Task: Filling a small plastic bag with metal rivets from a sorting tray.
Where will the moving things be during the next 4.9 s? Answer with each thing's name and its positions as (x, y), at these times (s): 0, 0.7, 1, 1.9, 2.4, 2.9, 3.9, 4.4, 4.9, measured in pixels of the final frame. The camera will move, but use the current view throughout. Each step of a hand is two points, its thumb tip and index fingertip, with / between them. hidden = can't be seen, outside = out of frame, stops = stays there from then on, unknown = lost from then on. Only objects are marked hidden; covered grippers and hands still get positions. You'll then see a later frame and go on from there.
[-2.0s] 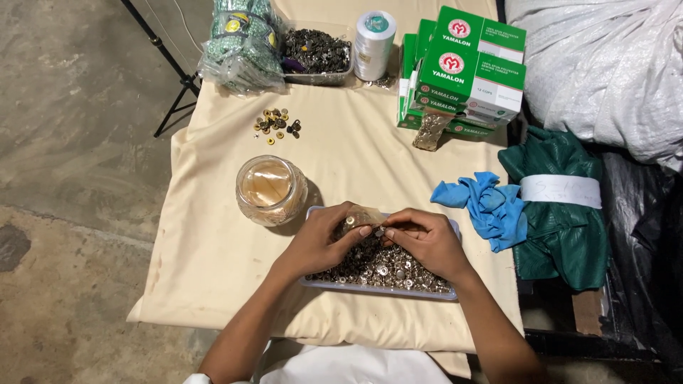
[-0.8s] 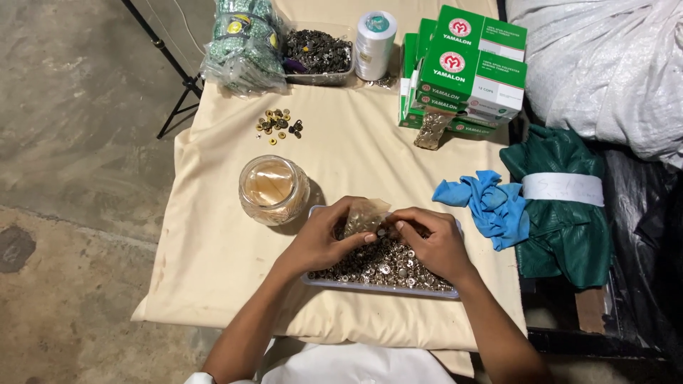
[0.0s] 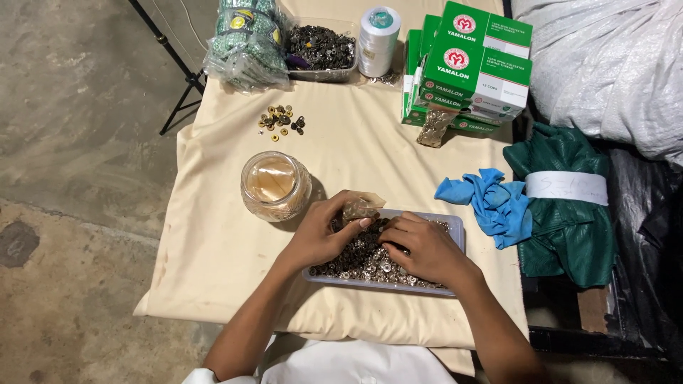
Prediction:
small clear plastic bag of rivets: (362, 207) (369, 236) (370, 236) (367, 227) (367, 227) (367, 226) (361, 215) (358, 213) (354, 214)
left hand: (370, 221)/(375, 203) (378, 255)/(377, 233) (379, 257)/(376, 235) (374, 244)/(375, 225) (374, 244)/(375, 225) (374, 242)/(374, 225) (375, 232)/(369, 224) (373, 224)/(358, 224) (372, 225)/(358, 223)
right hand: (387, 244)/(384, 242) (389, 241)/(387, 233) (405, 232)/(395, 228) (375, 260)/(366, 255) (375, 258)/(370, 251) (377, 260)/(380, 261) (383, 251)/(368, 244) (386, 247)/(370, 242) (386, 246)/(369, 241)

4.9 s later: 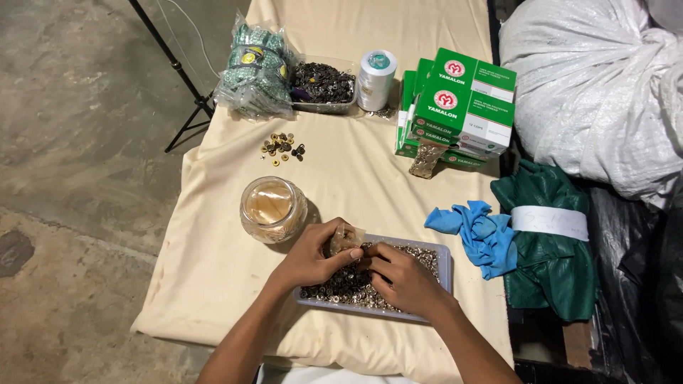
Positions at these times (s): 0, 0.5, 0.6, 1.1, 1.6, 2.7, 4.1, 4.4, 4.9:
small clear plastic bag of rivets: (345, 239) (347, 239) (348, 238) (348, 235) (351, 240) (360, 259) (358, 251) stops
left hand: (361, 250)/(348, 248) (361, 255)/(355, 244) (362, 255)/(355, 244) (359, 248)/(355, 243) (361, 255)/(353, 246) (369, 276)/(364, 264) (368, 264)/(346, 259) stops
right hand: (375, 271)/(359, 265) (371, 269)/(371, 273) (373, 268)/(371, 273) (372, 266)/(368, 263) (377, 266)/(370, 261) (380, 262)/(372, 256) (371, 287)/(365, 276) (375, 279)/(367, 275) (379, 268)/(366, 261)

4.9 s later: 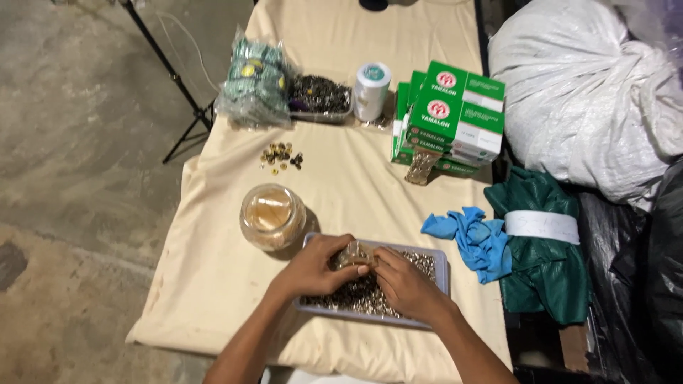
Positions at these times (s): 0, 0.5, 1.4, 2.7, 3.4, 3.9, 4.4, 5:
small clear plastic bag of rivets: (356, 256) (355, 256) (362, 261) (356, 244) (362, 250) (361, 253) (357, 247) (350, 243)
left hand: (367, 268)/(347, 266) (364, 273)/(357, 262) (367, 278)/(358, 265) (356, 256)/(363, 237) (358, 256)/(370, 241) (364, 262)/(378, 243) (358, 256)/(368, 241) (358, 251)/(365, 235)
right hand: (378, 272)/(365, 265) (394, 258)/(387, 275) (381, 263)/(381, 254) (362, 293)/(357, 275) (370, 280)/(360, 273) (373, 270)/(368, 274) (381, 256)/(377, 250) (375, 269)/(376, 267)

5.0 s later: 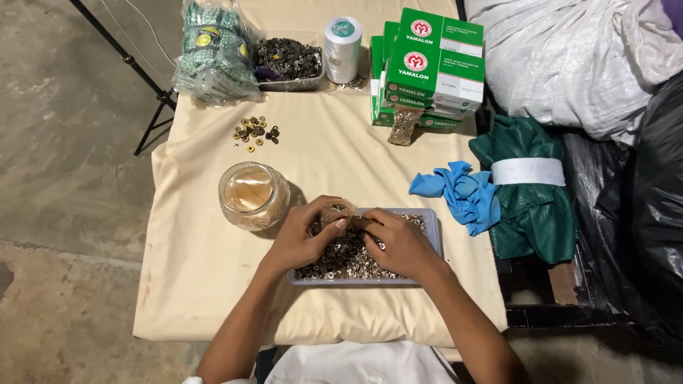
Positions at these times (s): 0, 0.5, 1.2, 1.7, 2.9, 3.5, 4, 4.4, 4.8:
small clear plastic bag of rivets: (336, 213) (341, 216) (356, 216) (351, 217) (342, 215) (343, 210) (348, 210) (346, 213) (349, 215)
left hand: (346, 220)/(351, 204) (350, 222)/(357, 208) (359, 227)/(367, 208) (352, 231)/(360, 210) (350, 222)/(353, 214) (351, 221)/(356, 203) (351, 227)/(359, 210) (354, 229)/(364, 207) (356, 228)/(362, 218)
right hand: (366, 236)/(366, 234) (363, 239)/(365, 237) (367, 232)/(368, 222) (373, 225)/(372, 221) (350, 263)/(346, 240) (360, 246)/(351, 238) (366, 249)/(355, 239) (369, 247)/(358, 242) (375, 245)/(363, 243)

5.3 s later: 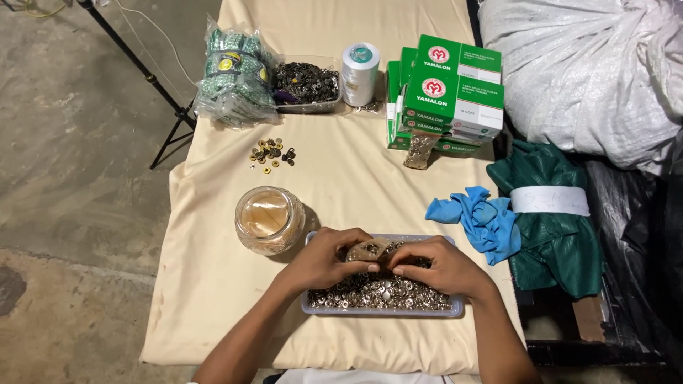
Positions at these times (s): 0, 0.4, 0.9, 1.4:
right hand: (397, 269)/(386, 266) (397, 258)/(392, 249) (386, 259)/(381, 253) (386, 261)/(378, 254)

